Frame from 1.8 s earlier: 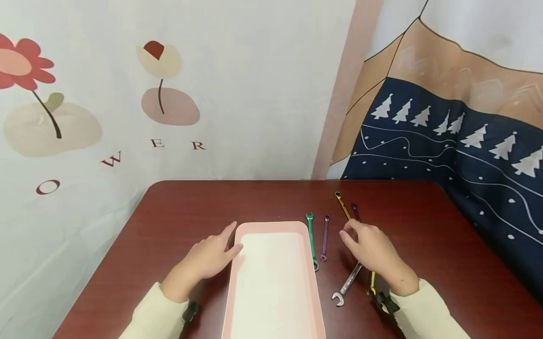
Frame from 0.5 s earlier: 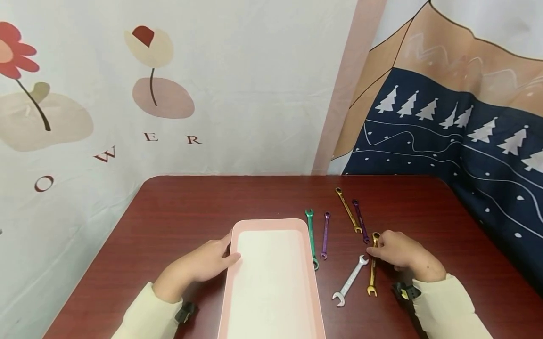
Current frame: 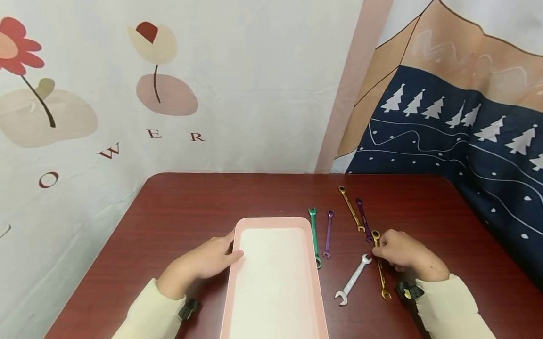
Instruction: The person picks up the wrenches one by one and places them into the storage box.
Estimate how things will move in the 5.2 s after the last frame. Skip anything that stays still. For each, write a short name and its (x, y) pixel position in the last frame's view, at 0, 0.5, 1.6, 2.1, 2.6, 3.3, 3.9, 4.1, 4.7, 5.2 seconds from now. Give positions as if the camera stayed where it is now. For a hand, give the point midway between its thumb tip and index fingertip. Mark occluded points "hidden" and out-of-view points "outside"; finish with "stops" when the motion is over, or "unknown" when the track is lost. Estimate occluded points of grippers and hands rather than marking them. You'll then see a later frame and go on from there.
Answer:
gold ratchet wrench: (381, 266) (383, 266) (384, 264) (382, 254) (371, 245) (350, 243) (328, 254) (315, 256) (286, 272) (272, 284)
right hand: (372, 256) (372, 254) (375, 252) (372, 244) (361, 236) (342, 236) (318, 248) (304, 252) (276, 272) (260, 284)

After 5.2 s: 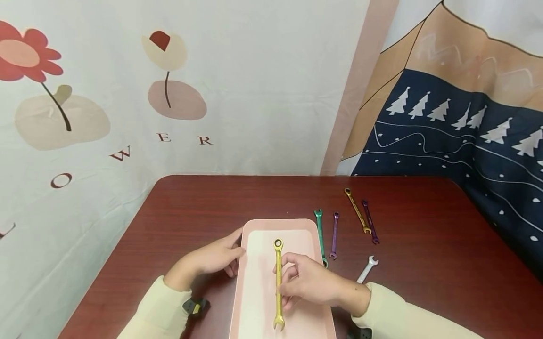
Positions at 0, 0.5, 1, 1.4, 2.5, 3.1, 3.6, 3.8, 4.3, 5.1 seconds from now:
gold ratchet wrench: (279, 284) (274, 291) (274, 292) (270, 291) (257, 289) stops
right hand: (267, 285) (264, 290) (263, 291) (259, 290) (253, 289) (254, 290) (269, 281) (280, 273) (303, 262) (332, 252)

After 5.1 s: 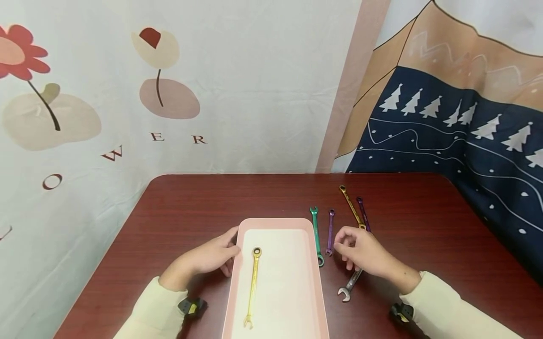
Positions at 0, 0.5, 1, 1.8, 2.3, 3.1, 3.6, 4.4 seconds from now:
silver open-end wrench: (356, 277) (356, 277) (354, 273) (351, 270) (346, 265) (344, 267) (348, 274) (345, 277)
right hand: (328, 248) (343, 258) (352, 266) (351, 272) (347, 268) (354, 272) (358, 278) (345, 283)

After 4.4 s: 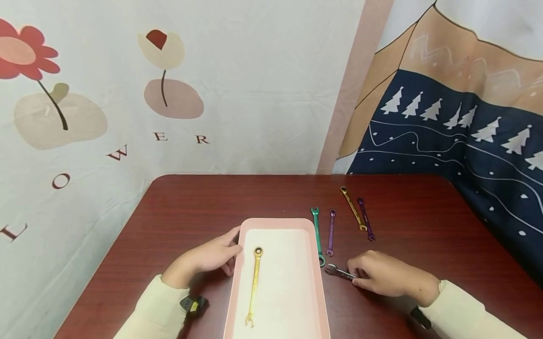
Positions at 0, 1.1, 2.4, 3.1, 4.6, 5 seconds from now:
silver open-end wrench: (350, 277) (338, 267) (282, 276) (275, 283) (262, 289) (262, 289)
right hand: (346, 283) (327, 271) (270, 279) (262, 285) (257, 281) (277, 264)

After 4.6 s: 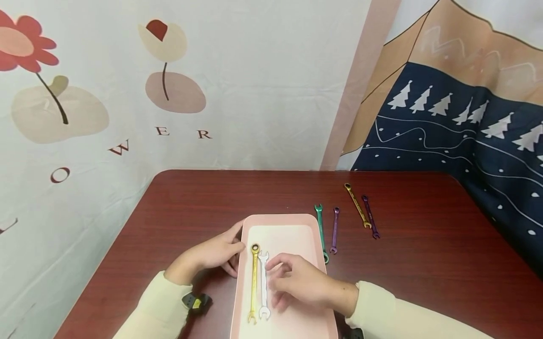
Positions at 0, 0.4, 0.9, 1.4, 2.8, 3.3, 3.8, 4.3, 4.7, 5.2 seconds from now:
green ratchet wrench: (322, 234) (322, 234) (322, 234) (322, 234) (337, 243) (340, 245) (341, 245) (346, 245) (352, 246) (357, 245)
right hand: (260, 279) (280, 263) (305, 234) (321, 224) (319, 234) (321, 236) (324, 237) (326, 236) (329, 235) (333, 234)

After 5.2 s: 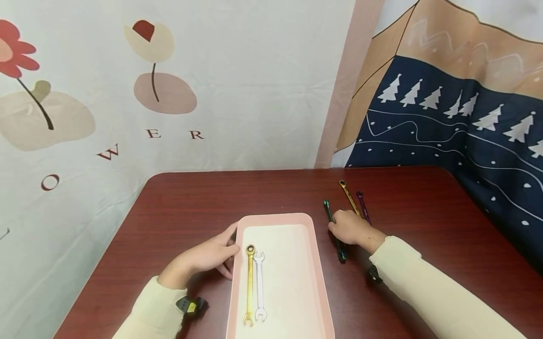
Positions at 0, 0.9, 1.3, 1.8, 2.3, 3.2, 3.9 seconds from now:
green ratchet wrench: (334, 231) (336, 231) (333, 231) (327, 232) (318, 237) (295, 255) (282, 272)
right hand: (326, 230) (329, 228) (327, 228) (320, 232) (309, 237) (283, 258) (269, 278)

